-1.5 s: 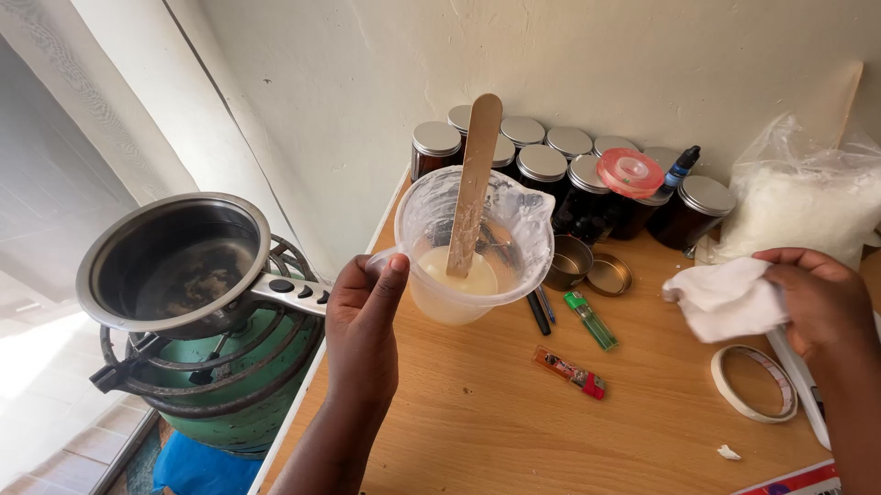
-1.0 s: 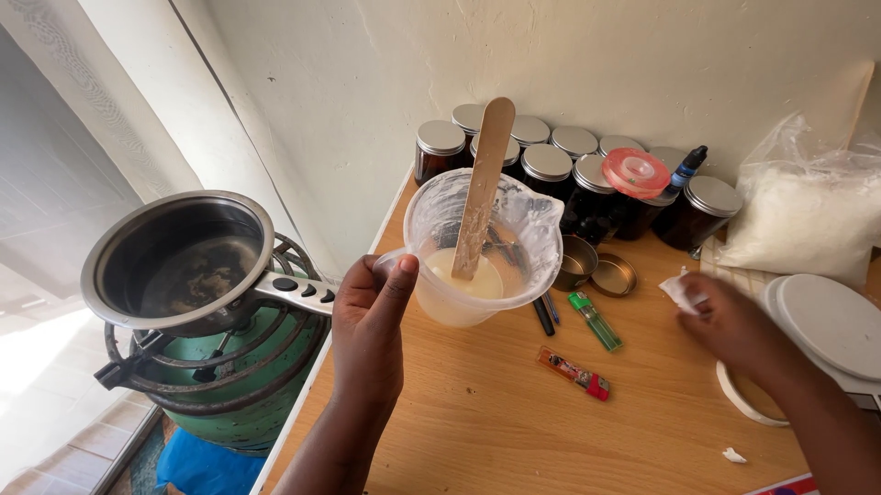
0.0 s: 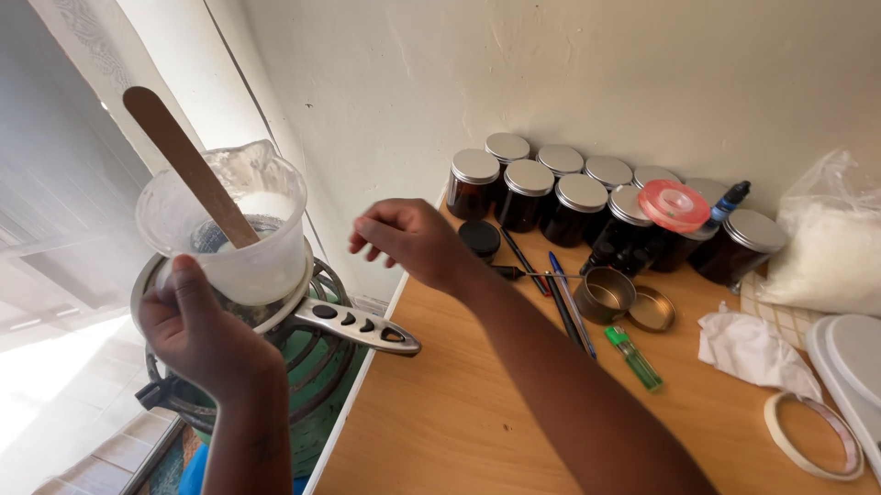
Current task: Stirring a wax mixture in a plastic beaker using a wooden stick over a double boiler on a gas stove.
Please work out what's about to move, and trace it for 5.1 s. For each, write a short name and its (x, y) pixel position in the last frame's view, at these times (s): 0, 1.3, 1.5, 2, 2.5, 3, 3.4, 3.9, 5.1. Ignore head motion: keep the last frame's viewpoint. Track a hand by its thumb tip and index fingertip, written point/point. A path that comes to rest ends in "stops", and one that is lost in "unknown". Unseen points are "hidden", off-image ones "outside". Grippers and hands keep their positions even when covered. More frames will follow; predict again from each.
translucent plastic beaker: (227, 223) (247, 247) (246, 253) (246, 251) (249, 248) (246, 247) (248, 246) (247, 244) (239, 249)
wooden stirring stick: (190, 168) (250, 204) (252, 210) (259, 215) (258, 215) (258, 212) (257, 212) (265, 210) (264, 239)
left hand: (179, 266)/(186, 291) (203, 263)/(200, 279) (192, 252)/(179, 259) (189, 252)/(199, 264) (195, 252)/(202, 257) (188, 250)/(195, 268) (200, 255)/(198, 260) stops
right hand: (360, 224)/(353, 245) (304, 224)/(312, 214) (300, 233)/(314, 214) (301, 238)/(314, 225) (309, 229)/(318, 223) (308, 228)/(318, 225) (280, 199)/(296, 181) (267, 217)/(272, 162) (270, 194)/(249, 191)

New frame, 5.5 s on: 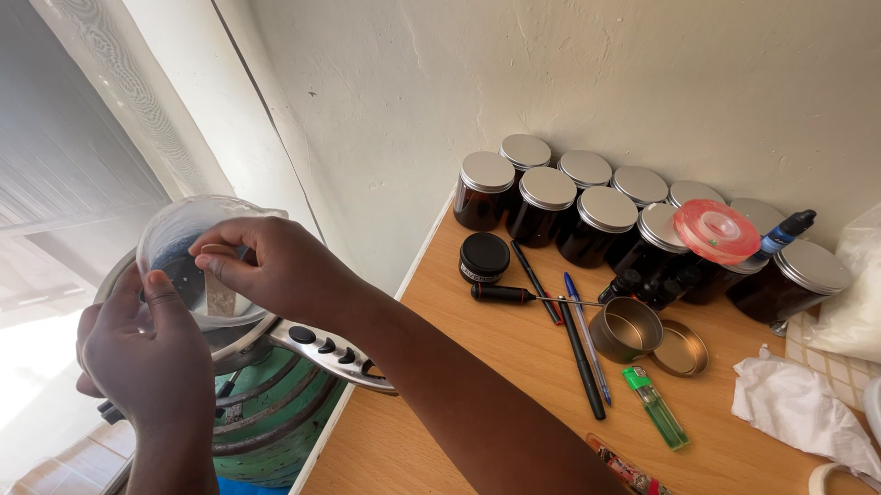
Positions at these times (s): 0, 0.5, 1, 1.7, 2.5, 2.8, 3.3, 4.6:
translucent plastic beaker: (204, 261) (205, 269) (204, 272) (204, 273) (205, 271) (205, 272) (206, 272) (191, 285)
wooden stirring stick: (220, 275) (237, 268) (237, 270) (226, 263) (237, 256) (240, 258) (221, 270) (225, 275)
left hand: (154, 277)/(153, 262) (147, 272)/(145, 263) (144, 279)/(166, 265) (146, 279)/(156, 259) (145, 279)/(164, 262) (144, 280)/(162, 263) (144, 278)/(172, 264) (120, 289)/(123, 289)
right hand: (199, 263)/(187, 256) (223, 236)/(206, 235) (219, 245)/(210, 259) (212, 248)/(195, 242) (225, 231)/(229, 237) (227, 232)/(231, 237) (217, 247)/(217, 243) (211, 253)/(239, 270)

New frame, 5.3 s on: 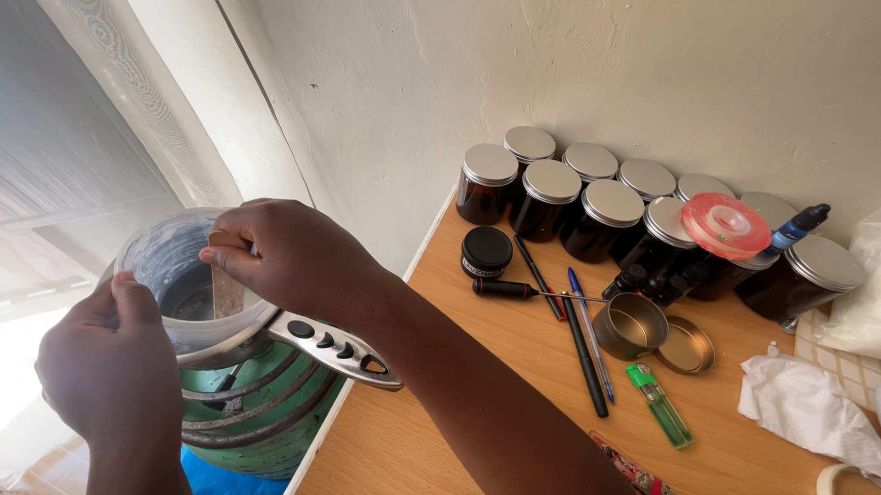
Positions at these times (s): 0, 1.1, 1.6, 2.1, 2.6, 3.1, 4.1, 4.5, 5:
translucent plastic beaker: (191, 279) (199, 274) (203, 261) stops
wooden stirring stick: (227, 275) (246, 273) (223, 250) (239, 268) (213, 265) (238, 255) (218, 245) (222, 272) (223, 241)
left hand: (121, 283)/(158, 304) (126, 275)/(154, 280) (136, 268)/(161, 258) (139, 268)/(154, 251) (143, 267)/(167, 257) (139, 265)/(166, 256) (140, 270)/(171, 263) (141, 267)/(164, 260) (139, 267)/(170, 266)
right hand: (208, 257)/(263, 260) (226, 249)/(252, 265) (213, 242)/(223, 249) (224, 251)/(242, 265) (197, 250)/(208, 259) (223, 238)/(249, 248) (211, 235)/(220, 240) (210, 249)/(227, 265) (218, 231)/(224, 233)

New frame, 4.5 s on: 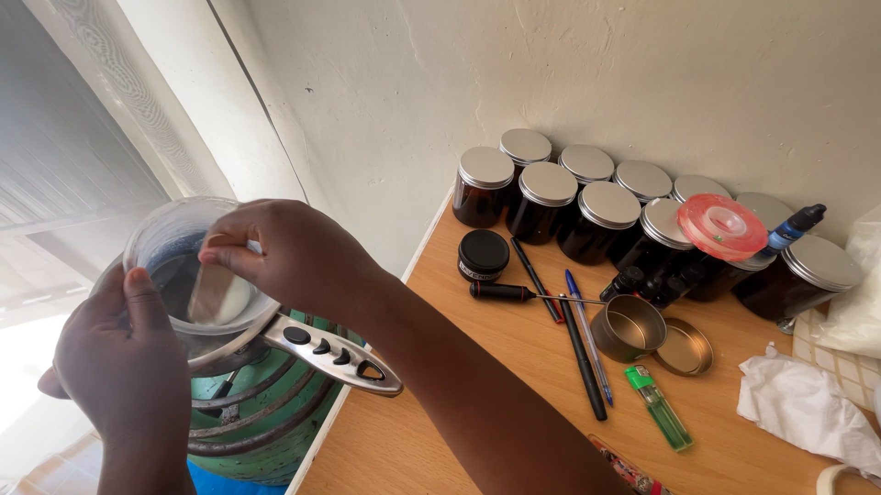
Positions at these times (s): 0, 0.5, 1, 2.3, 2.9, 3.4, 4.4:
wooden stirring stick: (213, 279) (214, 248) (230, 276) (235, 263) (229, 266) (233, 282) (225, 265)
left hand: (131, 275)/(156, 267) (129, 275)/(161, 273) (128, 276)/(158, 270) (128, 276)/(140, 266) (125, 277)/(138, 268) (128, 279)/(130, 269) (121, 278)/(147, 269)
right hand: (201, 256)/(219, 272) (209, 238)/(216, 240) (214, 260)/(228, 263) (222, 244)/(243, 255) (217, 247)/(241, 262) (215, 264)/(244, 280) (215, 247)/(236, 256)

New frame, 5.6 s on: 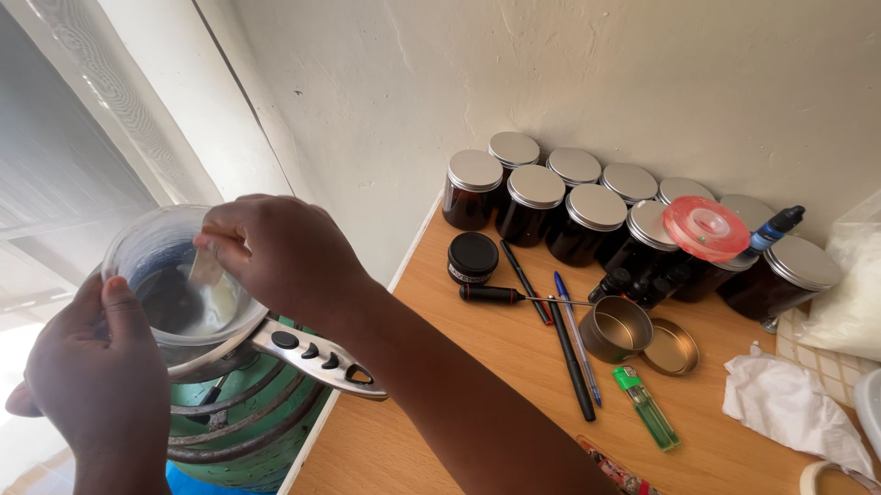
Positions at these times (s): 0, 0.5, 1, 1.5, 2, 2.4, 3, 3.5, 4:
wooden stirring stick: (208, 261) (218, 262) (227, 280) (200, 286) (197, 259) (214, 290) (215, 290) (194, 266) (206, 257)
left hand: (110, 285)/(114, 274) (113, 283)/(115, 272) (116, 280)/(121, 271) (114, 283)/(109, 273) (107, 284)/(134, 280) (114, 282)/(116, 274) (114, 281)/(112, 273) (110, 283)/(111, 273) (102, 283)/(132, 286)
right hand: (204, 242)/(221, 256) (213, 241)/(230, 253) (212, 257)/(240, 270) (189, 270)/(209, 277) (196, 249)/(217, 259) (200, 274)/(227, 285) (203, 273)/(230, 283) (197, 245)/(216, 262) (205, 242)/(222, 246)

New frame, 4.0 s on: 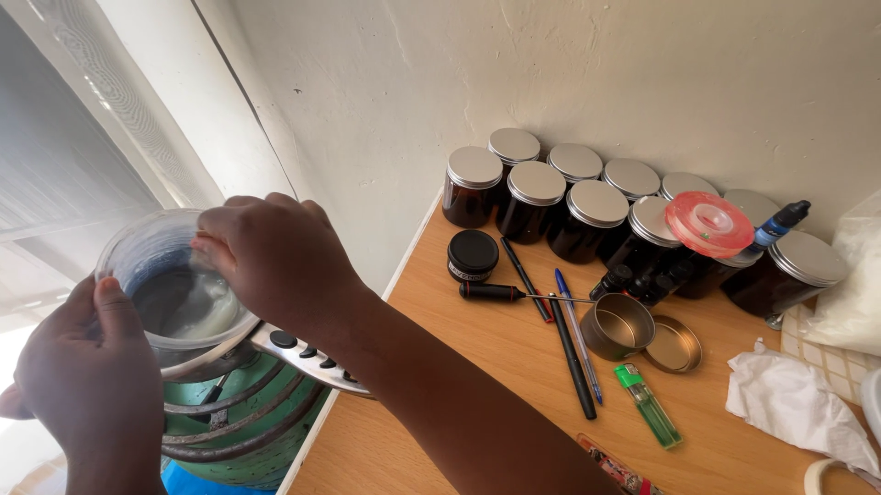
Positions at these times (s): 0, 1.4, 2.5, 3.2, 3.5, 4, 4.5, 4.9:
wooden stirring stick: (202, 257) (202, 282) (199, 289) (201, 260) (197, 261) (214, 293) (184, 266) (202, 243)
left hand: (100, 284)/(130, 287) (109, 282)/(112, 278) stops
right hand: (201, 243)/(219, 246) (195, 262)/(229, 279) (188, 272)/(208, 278) (203, 249)/(219, 248) (196, 252)/(210, 246) (203, 272)/(230, 282) (178, 261)/(218, 269) (206, 223)/(229, 237)

